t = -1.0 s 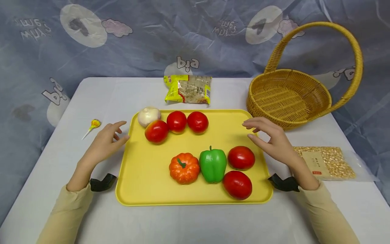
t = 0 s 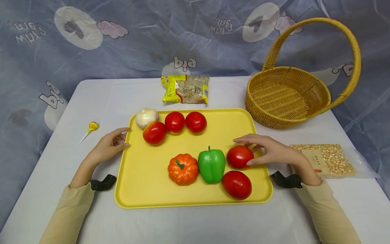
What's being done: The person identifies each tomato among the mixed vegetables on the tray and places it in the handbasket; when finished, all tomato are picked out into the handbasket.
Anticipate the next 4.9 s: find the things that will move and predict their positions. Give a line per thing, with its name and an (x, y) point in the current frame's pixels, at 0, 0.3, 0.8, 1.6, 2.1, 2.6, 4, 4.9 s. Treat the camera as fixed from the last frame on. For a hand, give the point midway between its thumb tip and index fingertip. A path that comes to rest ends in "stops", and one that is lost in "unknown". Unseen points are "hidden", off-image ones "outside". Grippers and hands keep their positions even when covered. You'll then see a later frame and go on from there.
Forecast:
red tomato: (240, 157) (240, 158) (241, 159) (257, 127) (273, 89) (277, 87) (276, 89) (274, 89)
right hand: (245, 154) (242, 158) (243, 159) (262, 129) (276, 87) (281, 83) (286, 87) (282, 77)

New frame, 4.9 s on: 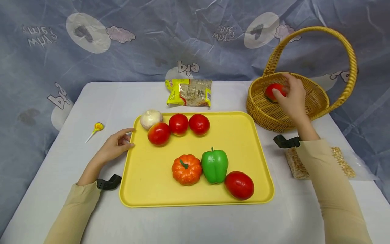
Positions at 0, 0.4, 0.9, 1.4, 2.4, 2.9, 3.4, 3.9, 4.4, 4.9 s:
red tomato: (199, 124) (199, 124) (199, 124) (199, 124) (199, 124) (199, 124) (200, 123) (207, 120) (226, 110) (246, 97)
right hand: (282, 81) (269, 84) (250, 93) (230, 103) (206, 121) (202, 123) (202, 124) (210, 120) (229, 110) (250, 96)

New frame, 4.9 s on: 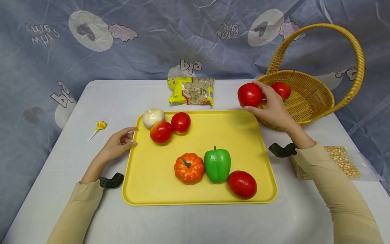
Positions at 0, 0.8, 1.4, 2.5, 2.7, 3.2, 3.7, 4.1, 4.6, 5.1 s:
red tomato: (250, 96) (271, 93) (275, 96) stops
right hand: (253, 94) (274, 91) (280, 94) (283, 92) (283, 89) (274, 86) (257, 90) (235, 96) (206, 109) (192, 117)

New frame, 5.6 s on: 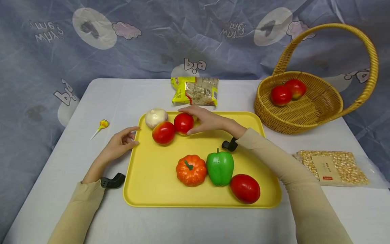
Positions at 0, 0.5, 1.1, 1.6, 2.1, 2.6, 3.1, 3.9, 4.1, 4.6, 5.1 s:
red tomato: (183, 123) (184, 124) (195, 121) (211, 116) (237, 105) (264, 95) (283, 95) (271, 100) (271, 97) stops
right hand: (187, 123) (187, 124) (197, 122) (213, 117) (241, 106) (268, 93) (286, 92) (273, 99) (273, 96) (275, 92) (277, 93)

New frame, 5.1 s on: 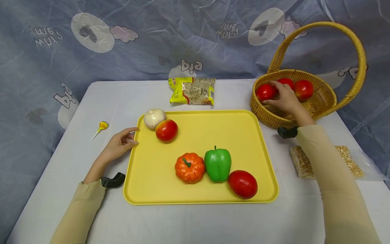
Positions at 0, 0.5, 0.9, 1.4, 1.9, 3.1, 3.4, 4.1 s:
red tomato: (166, 131) (166, 131) (166, 131) (166, 131) (166, 131) (166, 131) (166, 132) (178, 133)
right hand: (272, 91) (274, 85) (266, 84) (239, 89) (206, 101) (174, 129) (172, 133) (181, 135)

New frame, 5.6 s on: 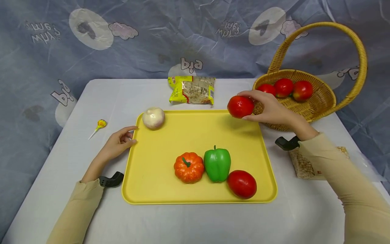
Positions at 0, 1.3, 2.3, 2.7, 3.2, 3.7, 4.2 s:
red tomato: (241, 106) (286, 97) (286, 100) stops
right hand: (246, 108) (290, 94) (293, 99) (294, 98) (290, 97) (282, 111) (269, 138)

